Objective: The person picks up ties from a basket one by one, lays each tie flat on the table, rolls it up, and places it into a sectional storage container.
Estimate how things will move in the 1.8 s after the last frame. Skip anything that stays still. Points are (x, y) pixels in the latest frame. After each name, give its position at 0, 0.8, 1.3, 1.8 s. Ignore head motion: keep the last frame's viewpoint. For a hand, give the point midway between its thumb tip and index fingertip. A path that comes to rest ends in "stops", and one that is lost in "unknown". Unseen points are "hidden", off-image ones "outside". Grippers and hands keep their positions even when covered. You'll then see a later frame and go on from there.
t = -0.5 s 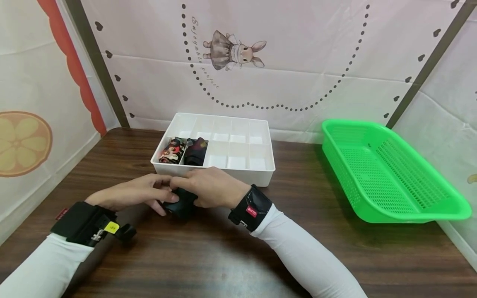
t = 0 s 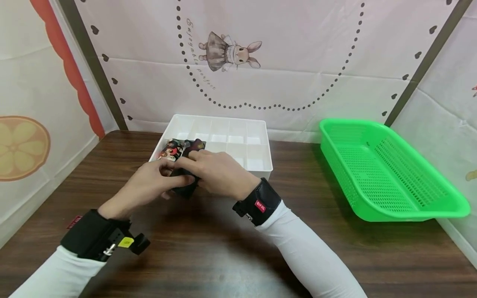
rolled dark green tie: (184, 183) (213, 146) (219, 151) hidden
left hand: (179, 172) (201, 146) (205, 153) unknown
right hand: (177, 172) (217, 134) (228, 127) unknown

